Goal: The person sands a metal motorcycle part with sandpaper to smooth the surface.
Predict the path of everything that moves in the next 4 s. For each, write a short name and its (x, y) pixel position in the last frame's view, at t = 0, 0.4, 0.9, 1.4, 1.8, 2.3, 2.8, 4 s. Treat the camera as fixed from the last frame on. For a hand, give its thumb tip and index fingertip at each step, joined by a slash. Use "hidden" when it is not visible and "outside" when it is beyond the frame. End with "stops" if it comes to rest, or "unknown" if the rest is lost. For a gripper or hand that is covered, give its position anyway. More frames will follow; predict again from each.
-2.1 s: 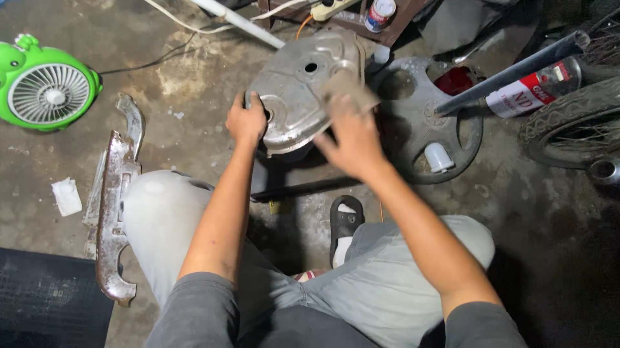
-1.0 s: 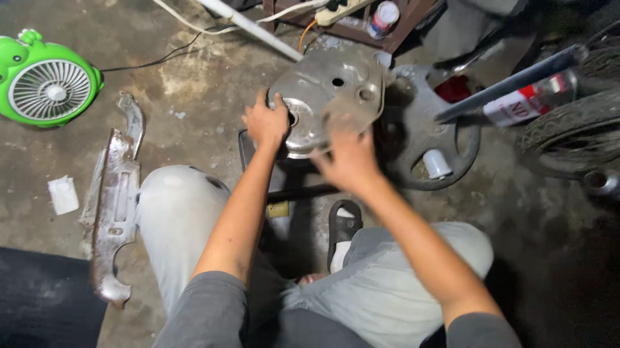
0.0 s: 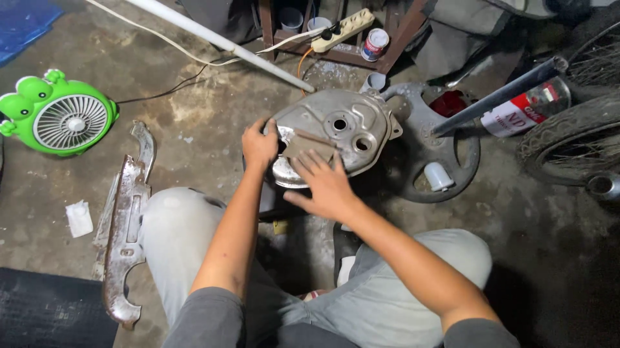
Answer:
silver metal fuel tank: (329, 137) (325, 127) (320, 123) (315, 117) (316, 121) (316, 119) (314, 119) (312, 116)
brown sandpaper sheet: (310, 149) (330, 135) (323, 142) (335, 130) (343, 124) (321, 142) (324, 136) (345, 117)
left hand: (273, 120)/(269, 121) (267, 120)/(265, 120) (262, 119)/(259, 120) (258, 121)/(256, 122) stops
right hand: (286, 198)/(294, 161) (303, 172)/(314, 140) (290, 187)/(304, 152) (305, 165)/(318, 137) (309, 162)/(324, 132) (290, 188)/(305, 152) (297, 174)/(310, 143) (316, 159)/(330, 129)

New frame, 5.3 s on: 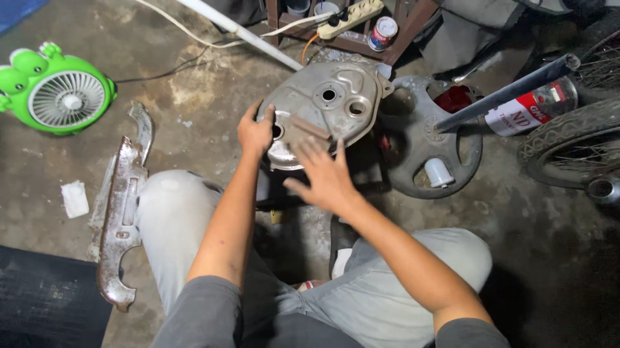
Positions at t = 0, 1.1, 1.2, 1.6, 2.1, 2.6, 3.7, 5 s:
brown sandpaper sheet: (306, 136) (336, 113) (314, 125) (311, 126) (333, 120) (323, 129) (332, 125) (344, 131)
left hand: (272, 106)/(262, 100) (277, 112)/(256, 107) (277, 108)/(258, 103) (277, 108)/(257, 102) (280, 108)/(261, 99) (279, 110)/(267, 99) (275, 109)/(274, 98) (298, 136)/(296, 120)
right hand: (285, 183)/(294, 147) (304, 151)/(321, 121) (286, 171)/(302, 138) (286, 170)/(299, 137) (302, 159)/(316, 127) (299, 164)/(302, 138) (330, 156)/(320, 138) (331, 158)/(328, 127)

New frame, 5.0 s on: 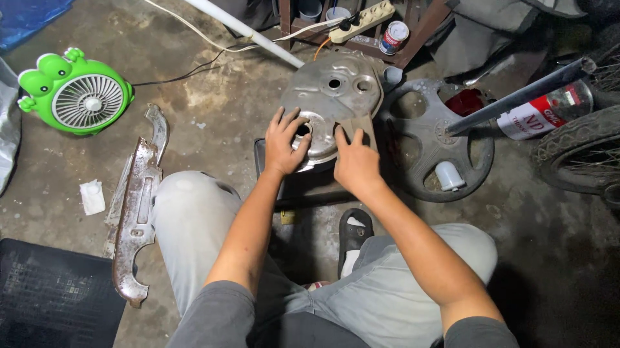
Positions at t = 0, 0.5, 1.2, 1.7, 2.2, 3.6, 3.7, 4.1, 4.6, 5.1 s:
silver metal fuel tank: (329, 106) (320, 101) (321, 101) (323, 105) (343, 113) stops
brown sandpaper sheet: (356, 132) (356, 119) (337, 129) (345, 143) (354, 146) (344, 135) (351, 126) (348, 130) (350, 124) (347, 128)
left hand: (310, 137)/(308, 121) (301, 131)/(303, 117) (312, 134)/(313, 119) (309, 133)/(314, 120) (327, 142)/(333, 132) (315, 127)/(323, 120) stops
right hand: (342, 160)/(341, 128) (355, 133)/(359, 122) (318, 147)/(322, 136) (321, 164)/(322, 138) (309, 193)/(342, 147) (309, 189)/(329, 138) (314, 177)/(336, 127) (310, 183)/(332, 131) (312, 182)/(335, 123) (328, 143)/(329, 128)

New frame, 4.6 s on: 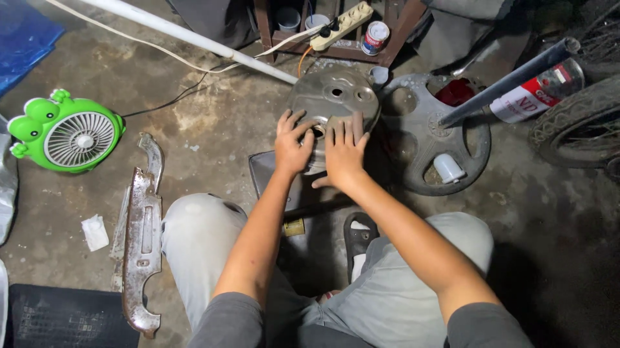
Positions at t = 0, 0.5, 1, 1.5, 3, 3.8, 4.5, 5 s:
right hand: (315, 189)/(332, 128) (327, 148)/(326, 133) (329, 164)/(324, 138) (332, 143)/(329, 128) (339, 169)/(329, 122) (330, 156)/(324, 136) (327, 147)/(325, 131) (327, 145)/(325, 130)

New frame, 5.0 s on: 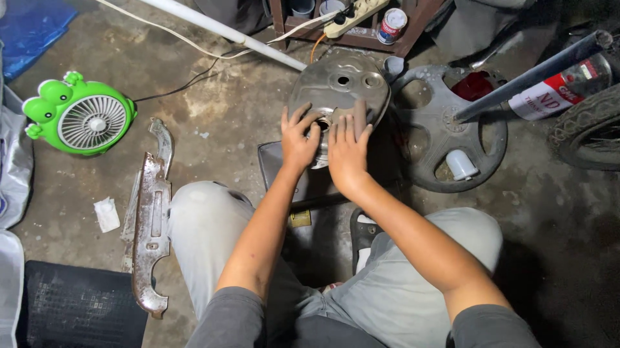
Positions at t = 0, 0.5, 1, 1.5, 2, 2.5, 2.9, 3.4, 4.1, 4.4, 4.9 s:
brown sandpaper sheet: (350, 115) (350, 117) (351, 113) (356, 110) (354, 116) (351, 112) (353, 114) (357, 118) (369, 118) (369, 119) (367, 127)
right hand: (335, 140)/(333, 124) (334, 143)/(333, 127) (338, 137)/(337, 123) (342, 134)/(342, 120) (343, 144)/(338, 126) (346, 143)/(337, 124) (346, 146)/(335, 126) (341, 145)/(334, 129) (370, 155)/(347, 127) (372, 162)/(349, 129) (368, 162)/(348, 136)

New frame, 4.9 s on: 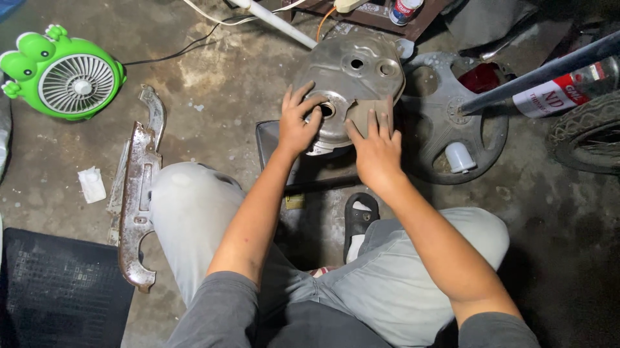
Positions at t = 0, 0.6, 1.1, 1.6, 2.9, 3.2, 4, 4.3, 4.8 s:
brown sandpaper sheet: (370, 114) (367, 112) (365, 110) (363, 101) (359, 108) (358, 107) (359, 99) (360, 100) (365, 116)
right hand: (367, 151)/(349, 123) (352, 136)/(346, 118) (353, 135)/(345, 120) (354, 128)/(345, 111) (349, 139)/(340, 118) (350, 140)/(339, 117) (354, 136)/(339, 110) (352, 134)/(341, 109) (360, 156)/(345, 126)

